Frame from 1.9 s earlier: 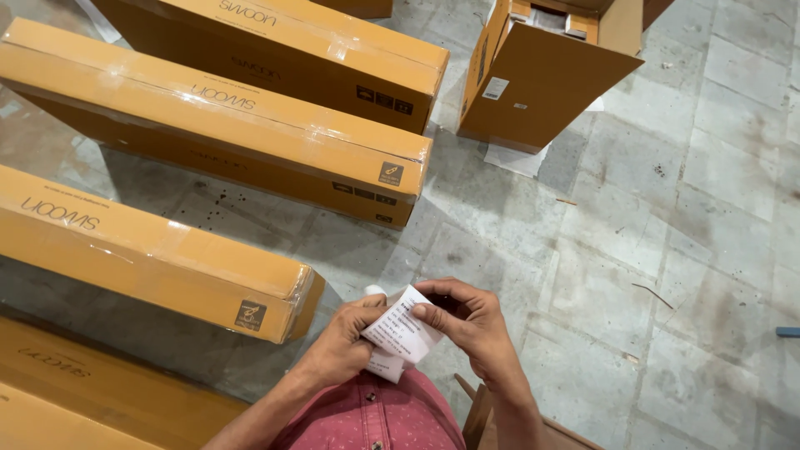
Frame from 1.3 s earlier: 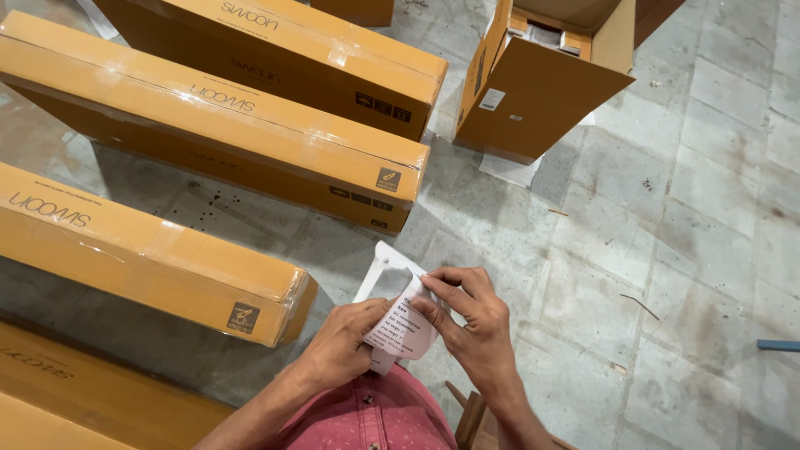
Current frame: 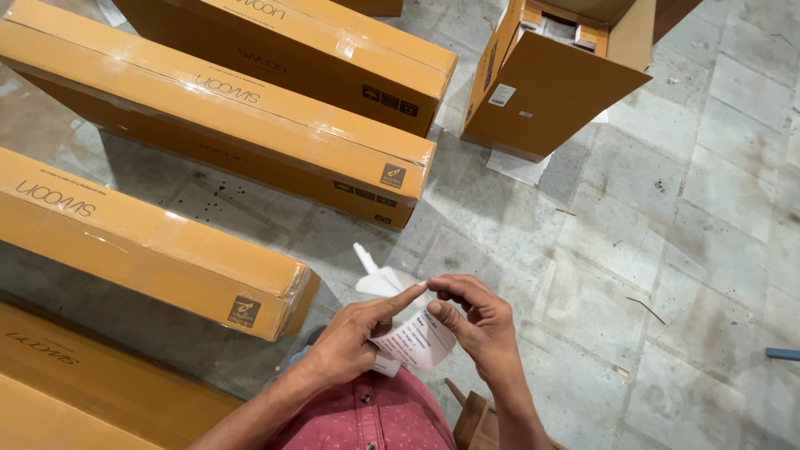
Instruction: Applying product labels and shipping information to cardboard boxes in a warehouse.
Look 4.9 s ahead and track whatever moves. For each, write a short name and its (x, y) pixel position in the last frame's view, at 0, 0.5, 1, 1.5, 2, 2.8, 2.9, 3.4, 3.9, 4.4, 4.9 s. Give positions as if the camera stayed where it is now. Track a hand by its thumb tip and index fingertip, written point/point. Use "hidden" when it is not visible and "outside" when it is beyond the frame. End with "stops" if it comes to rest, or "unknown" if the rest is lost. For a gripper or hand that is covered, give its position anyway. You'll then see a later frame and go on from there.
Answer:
strip of labels on white backing paper: (394, 319) (403, 345) (401, 300) (404, 306) (401, 301) (397, 288) (412, 282) (315, 293) (349, 279) (409, 262) (393, 209)
white barcode label: (416, 335) (415, 325) (417, 320) (411, 312) (410, 301) (495, 228) (554, 203) (440, 220) (454, 217) (478, 236) (423, 200)
left hand: (371, 351)/(423, 282) (395, 337)/(415, 293) (395, 342)/(425, 281) (400, 337)/(421, 270) (390, 335)/(417, 267) (376, 332)/(406, 255) (357, 325)/(391, 255) (400, 277)/(424, 247) (417, 270)/(427, 254) (371, 249)/(408, 225) (413, 228)/(422, 225)
right hand: (429, 308)/(429, 282) (428, 305)/(426, 287) (424, 297)/(428, 274) (422, 278)/(424, 264) (427, 266)/(433, 252) (537, 203)/(530, 205) (601, 187)/(601, 187) (460, 243)/(457, 238) (470, 245)/(465, 237) (491, 243)/(487, 243) (424, 202)/(422, 202)

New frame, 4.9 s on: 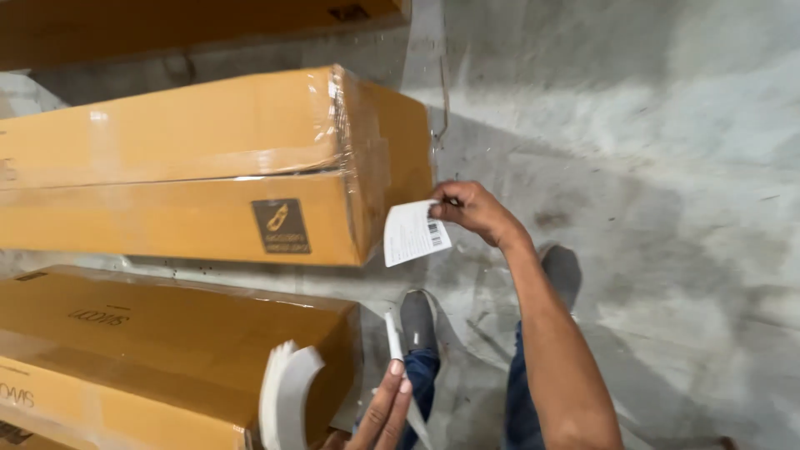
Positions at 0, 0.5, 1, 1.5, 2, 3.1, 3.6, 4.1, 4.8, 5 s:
strip of labels on white backing paper: (300, 394) (314, 324) (348, 299) (358, 289) (377, 330) (437, 403) (431, 422) (425, 446) (593, 368) (595, 351)
white barcode label: (415, 233) (392, 218) (395, 217) (397, 210) (386, 212) stops
white barcode label: hidden hidden hidden hidden hidden outside outside (426, 446) (589, 310) (604, 299)
left hand: (380, 395)/(400, 377) (381, 323)/(408, 287) (385, 302)/(410, 257) (394, 280)/(403, 225) (398, 358)/(413, 317) outside/(409, 438) unknown
right hand: (431, 212)/(427, 210) (399, 194)/(395, 194) (403, 193)/(400, 192) (404, 192)/(403, 190) (390, 247)/(394, 189) (460, 381)/(492, 319) (414, 212)/(421, 197) (392, 333)/(411, 260) (648, 354)/(642, 317) (652, 381)/(658, 316)

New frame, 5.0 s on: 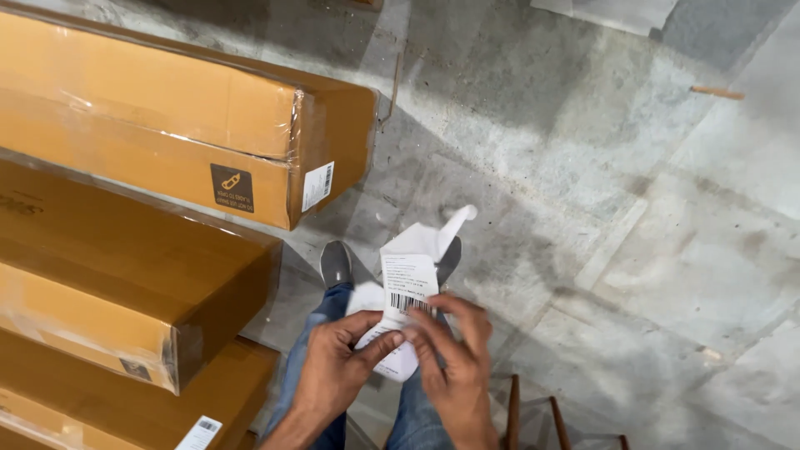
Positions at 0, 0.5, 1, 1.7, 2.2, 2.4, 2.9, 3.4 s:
strip of labels on white backing paper: (398, 306) (364, 261) (215, 279) (301, 219) (309, 183) (302, 172) (291, 160) (280, 151)
white barcode label: (410, 284) (396, 284) outside (372, 116) (323, 77) (306, 84) (306, 86) (309, 90)
left hand: (396, 337)/(398, 320) (400, 288)/(404, 267) (293, 276)/(306, 207) (390, 195)/(383, 175) (370, 150)/(363, 106) (364, 131)/(357, 88) (348, 115)/(333, 70) (342, 110)/(311, 62)
right hand: (410, 321)/(419, 297) (404, 265)/(402, 255) outside (407, 97)/(412, 93) (308, 52)/(308, 54) (289, 63)/(290, 68) (291, 67)/(293, 70) (295, 73)/(296, 73)

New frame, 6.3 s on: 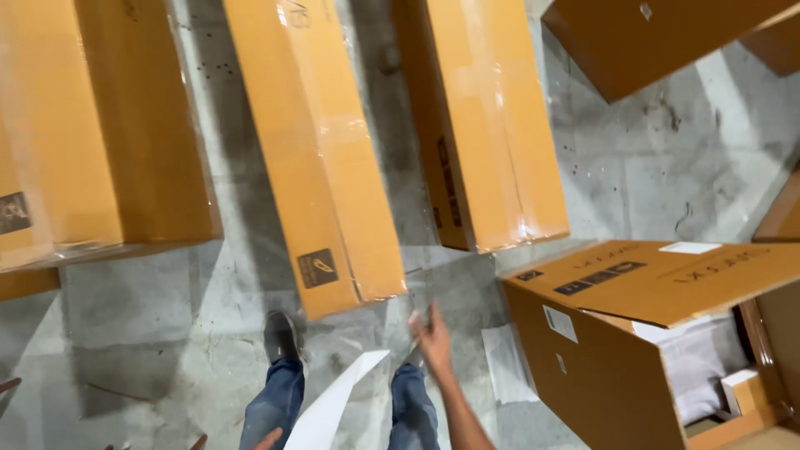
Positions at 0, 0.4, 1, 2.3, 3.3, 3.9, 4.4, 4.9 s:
right hand: (410, 323)/(428, 303) (270, 168)/(280, 156) outside outside outside outside outside outside

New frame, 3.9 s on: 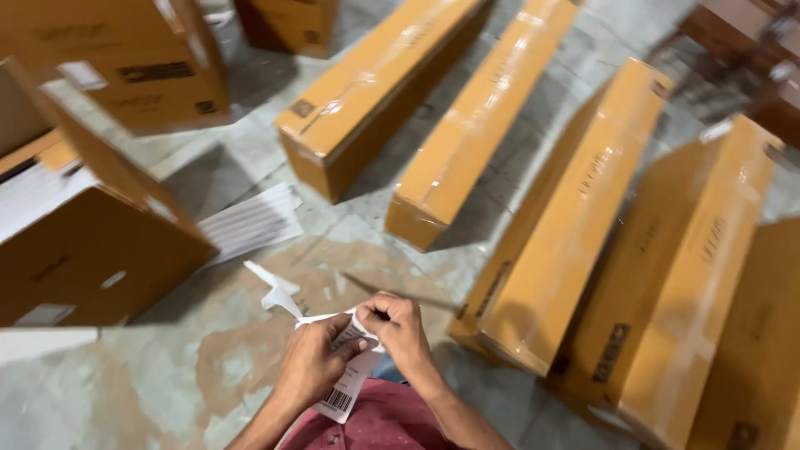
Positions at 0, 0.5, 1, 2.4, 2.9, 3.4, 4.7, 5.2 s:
strip of labels on white backing paper: (338, 363) (355, 275) (418, 287) hidden (449, 245) (449, 247) (356, 287) (382, 228)
white barcode label: (355, 334) (521, 214) (471, 217) (439, 240) (435, 232) (442, 227) (452, 219) hidden
left hand: (362, 345)/(359, 326) (338, 291)/(374, 252) (404, 268)/(433, 250) unknown
right hand: (358, 312)/(357, 313) (542, 241)/(539, 237) (473, 259)/(480, 246) (445, 238)/(445, 237) (439, 229)/(438, 228) (439, 228)/(438, 228) (421, 255)/(440, 239) (382, 240)/(413, 236)

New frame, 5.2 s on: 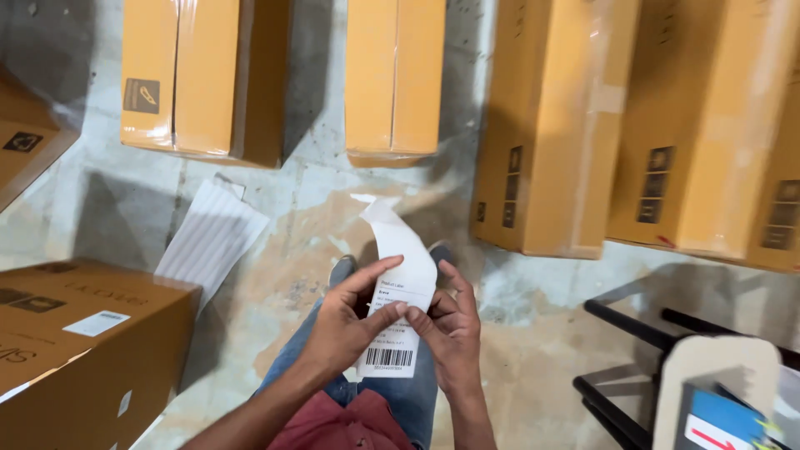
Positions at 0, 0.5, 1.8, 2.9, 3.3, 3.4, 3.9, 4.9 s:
strip of labels on white backing paper: (398, 294) outside (18, 315) (134, 119) (271, 121) (310, 150) (324, 178) (342, 169)
white barcode label: (392, 328) outside outside (73, 236) (296, 246) (329, 222) (366, 173) (366, 162)
left hand: (400, 305)/(397, 260) outside outside (119, 93)/(114, 59) (211, 142)/(246, 148) (225, 162)/(269, 170) (293, 173)/(330, 191) (315, 153)/(354, 154)
right hand: (408, 313)/(441, 266) outside outside (78, 281)/(85, 276) (305, 255)/(307, 249) (340, 233)/(336, 232) (369, 180)/(372, 180) (372, 169)/(373, 166)

